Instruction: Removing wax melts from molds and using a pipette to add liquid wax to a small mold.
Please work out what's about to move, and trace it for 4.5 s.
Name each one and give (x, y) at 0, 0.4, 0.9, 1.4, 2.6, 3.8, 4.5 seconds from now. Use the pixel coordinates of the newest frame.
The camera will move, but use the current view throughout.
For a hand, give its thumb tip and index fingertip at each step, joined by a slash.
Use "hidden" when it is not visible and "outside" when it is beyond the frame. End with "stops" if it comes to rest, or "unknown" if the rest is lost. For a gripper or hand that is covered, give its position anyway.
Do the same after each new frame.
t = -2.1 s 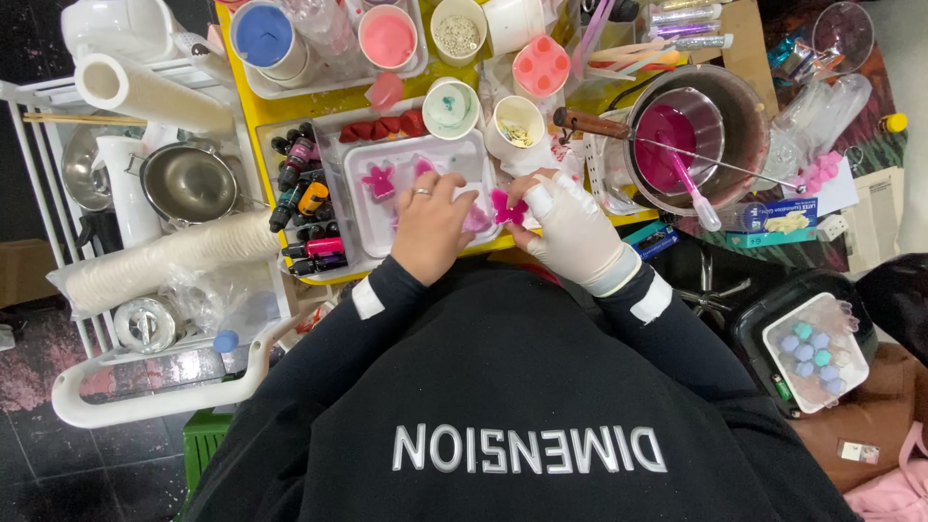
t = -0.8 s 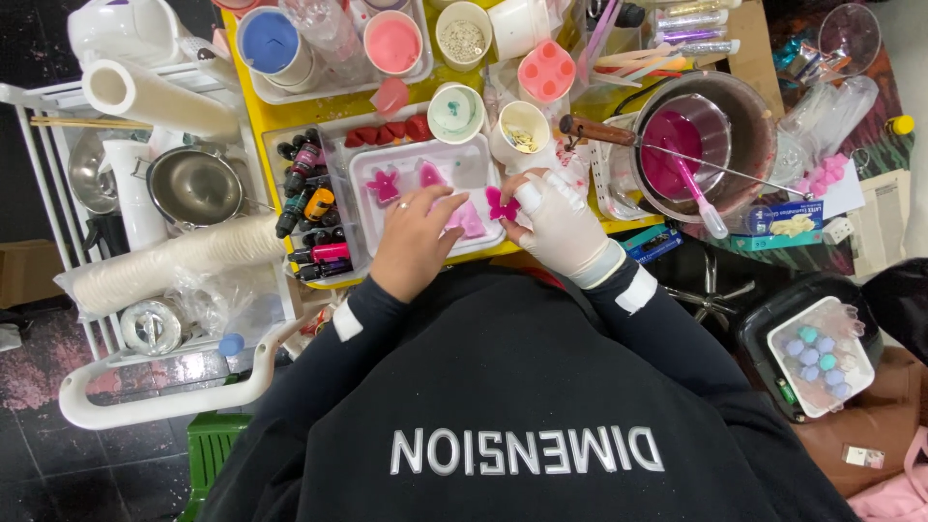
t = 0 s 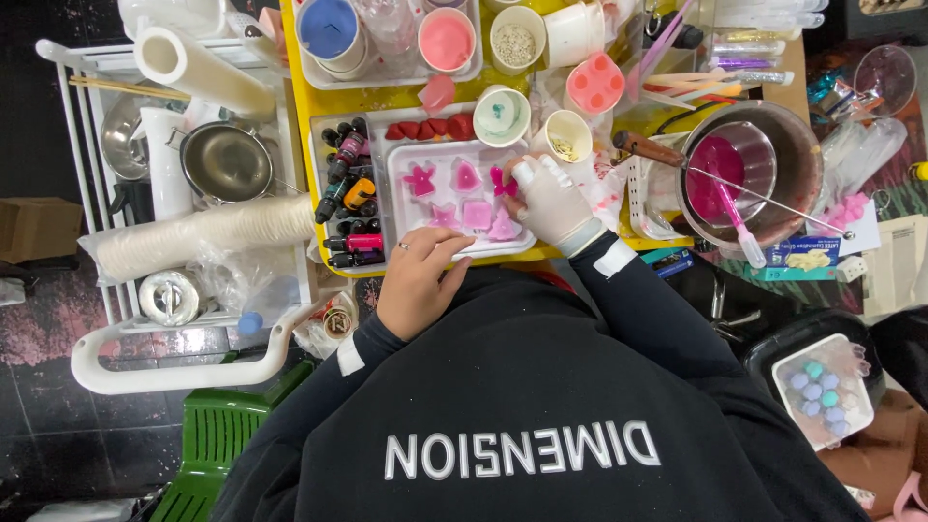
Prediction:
pink square mold: (477, 215) (477, 215) (477, 215) (478, 214) (602, 248) (598, 235) (638, 213)
plastic pipette: (737, 225) (737, 225) (737, 225) (737, 225) (750, 211) (809, 206) (797, 201)
left hand: (467, 262)/(468, 238) (465, 262)/(469, 237) (457, 244)/(459, 215) (463, 227)/(470, 199) (616, 274)/(619, 225) (617, 259)/(613, 215) (663, 236)/(659, 193)
right hand: (507, 200)/(507, 177) (505, 198)/(504, 174) (501, 198)/(498, 172) (531, 216)/(530, 193) (729, 268)/(734, 238) (867, 222)/(852, 208) (845, 211)/(835, 199)

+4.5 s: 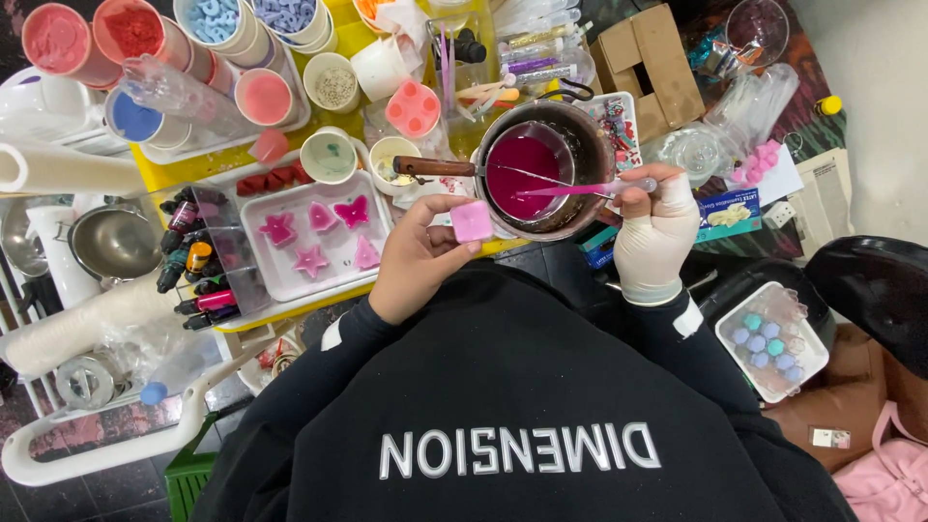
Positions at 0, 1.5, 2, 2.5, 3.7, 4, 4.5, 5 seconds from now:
pink square mold: (471, 222) (466, 230) (471, 229) (471, 230) (476, 229) (484, 217) (498, 201) (502, 218)
plastic pipette: (587, 188) (594, 207) (588, 200) (587, 176) (599, 169) (599, 174) (651, 176) (620, 235)
left hand: (475, 245)/(467, 204) (469, 255)/(461, 213) (473, 255)/(466, 211) (473, 255)/(466, 213) (477, 253)/(473, 211) (486, 240)/(480, 200) (501, 225)/(494, 182) (501, 245)/(500, 196)
right hand: (627, 191)/(629, 178) (620, 200)/(633, 209) (633, 214)/(639, 222) (595, 184)/(612, 187) (620, 177)/(635, 167) (626, 181)/(638, 169) (716, 192)/(724, 177) (693, 268)/(700, 235)

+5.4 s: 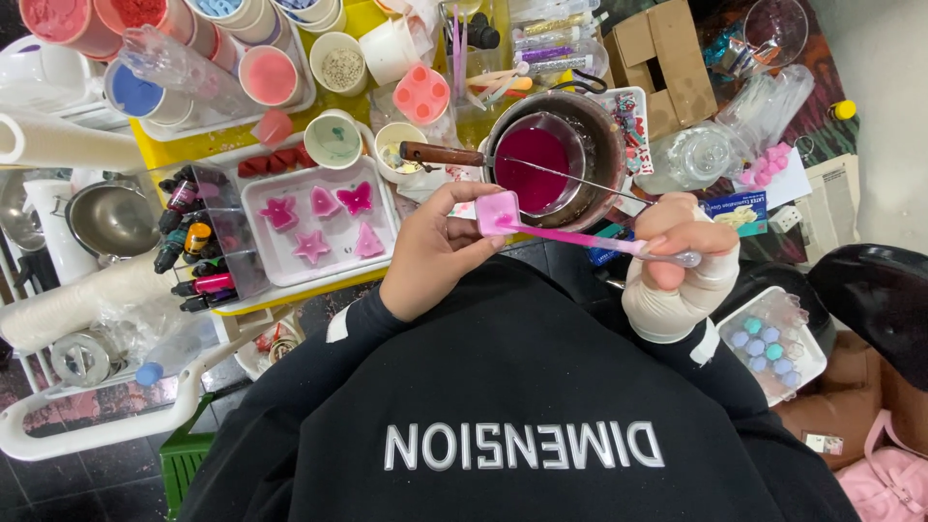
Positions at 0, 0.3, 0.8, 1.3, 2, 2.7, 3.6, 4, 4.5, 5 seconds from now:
plastic pipette: (597, 242) (594, 241) (606, 240) (600, 237) (614, 157) (581, 151) (625, 152) (636, 212) (600, 218) (588, 224)
right hand: (648, 278)/(662, 242) (637, 276)/(653, 243) (644, 269)/(664, 239) (634, 281)/(659, 242) (642, 149)/(647, 166) (577, 154)/(597, 149) (657, 159)/(671, 148) (711, 254)/(717, 223) (647, 241)/(656, 220) (623, 243)/(639, 222)

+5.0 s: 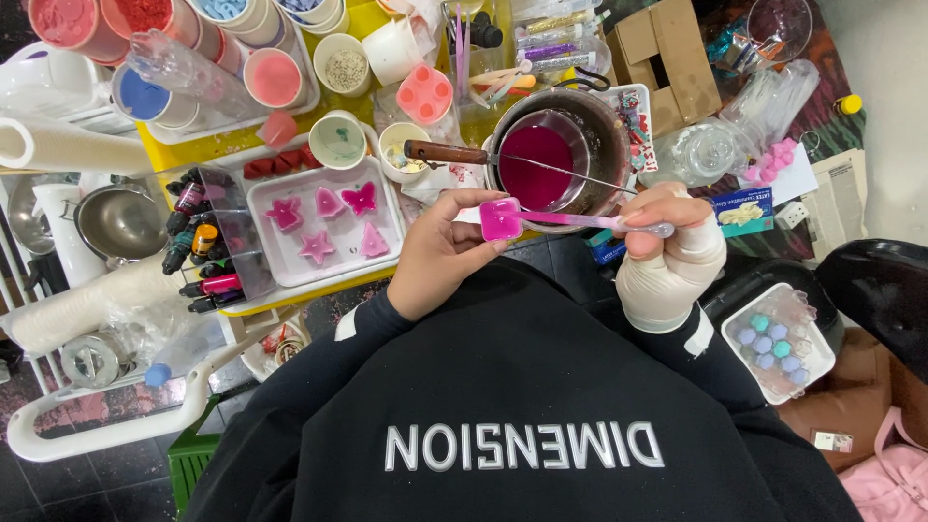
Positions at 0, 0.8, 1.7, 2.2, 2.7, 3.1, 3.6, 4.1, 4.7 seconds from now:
pink square mold: (500, 219) (500, 218) (499, 218) (496, 219) (476, 211) (475, 211) (480, 211) (494, 207) (507, 206)
plastic pipette: (590, 222) (584, 236) (586, 252) (606, 163) (580, 156) (579, 160) (579, 159) (643, 157) (620, 205)
left hand: (501, 243)/(497, 197) (500, 242)/(496, 196) (501, 244)/(495, 196) (499, 244)/(491, 199) (481, 239)/(471, 193) (481, 237)/(471, 191) (483, 236)/(476, 191) (497, 233)/(489, 187) (508, 234)/(503, 184)
right hand: (626, 240)/(641, 219) (585, 273)/(630, 244) (599, 305)/(640, 265) (629, 156)/(643, 167) (590, 158)/(605, 162) (581, 166)/(598, 164) (579, 171)/(598, 154) (685, 171)/(697, 159) (685, 232)/(685, 208)

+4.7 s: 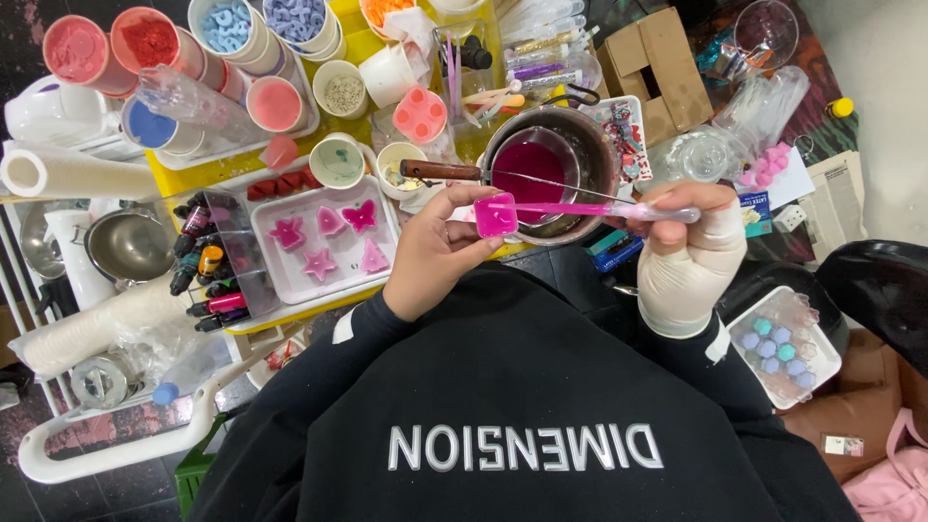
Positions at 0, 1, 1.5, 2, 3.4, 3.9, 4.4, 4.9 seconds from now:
pink square mold: (496, 215) (487, 217) (487, 214) (485, 214) (456, 209) (457, 209) (461, 209) (463, 200)
plastic pipette: (602, 210) (585, 209) (596, 218) (597, 226) (583, 150) (579, 150) (583, 157) (598, 158)
left hand: (498, 241)/(492, 193) (488, 241)/(477, 188) (488, 239)/(477, 186) (487, 240)/(479, 189) (461, 236)/(449, 187) (462, 237)/(450, 186) (467, 236)/(456, 187) (469, 227)/(456, 177)
right hand: (663, 234)/(665, 211) (639, 224)/(649, 210) (649, 234)/(662, 222) (646, 243)/(668, 227) (591, 145)/(614, 147) (584, 154)/(602, 143) (594, 168)/(613, 164) (655, 169)/(652, 151)

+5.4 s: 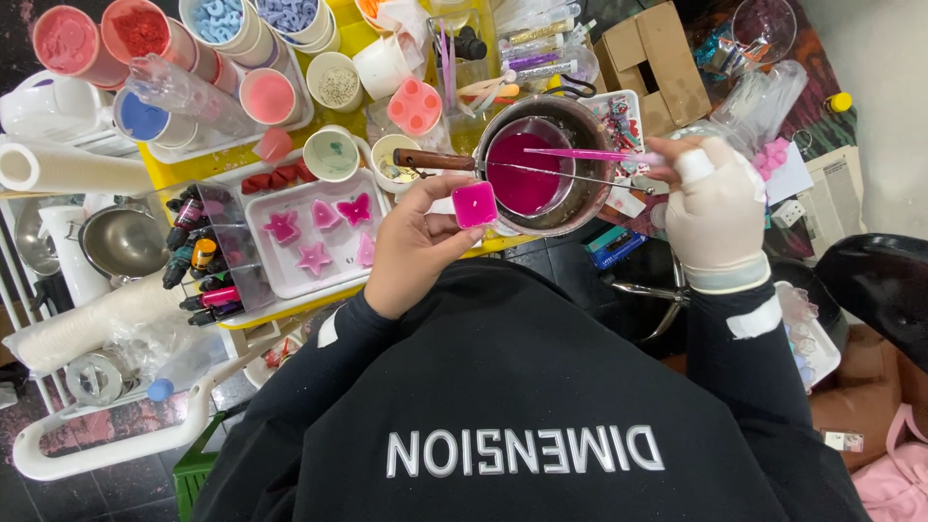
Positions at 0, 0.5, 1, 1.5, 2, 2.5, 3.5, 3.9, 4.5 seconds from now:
plastic pipette: (594, 155) (607, 175) (582, 193) stops
left hand: (478, 231)/(467, 180) (486, 227)/(475, 179) (493, 234)/(485, 183) (491, 234)/(486, 183) (488, 234)/(483, 183) (489, 234)/(481, 184) (490, 235)/(483, 184) (488, 237)/(472, 173) (489, 237)/(469, 167)
right hand: (676, 170)/(656, 151) (694, 176)/(689, 153) (653, 192)/(650, 176) (634, 188)/(634, 175) (644, 184)/(645, 176) (646, 183)/(648, 173) (644, 182)/(650, 180) (631, 182)/(635, 177) (653, 191)/(647, 181)

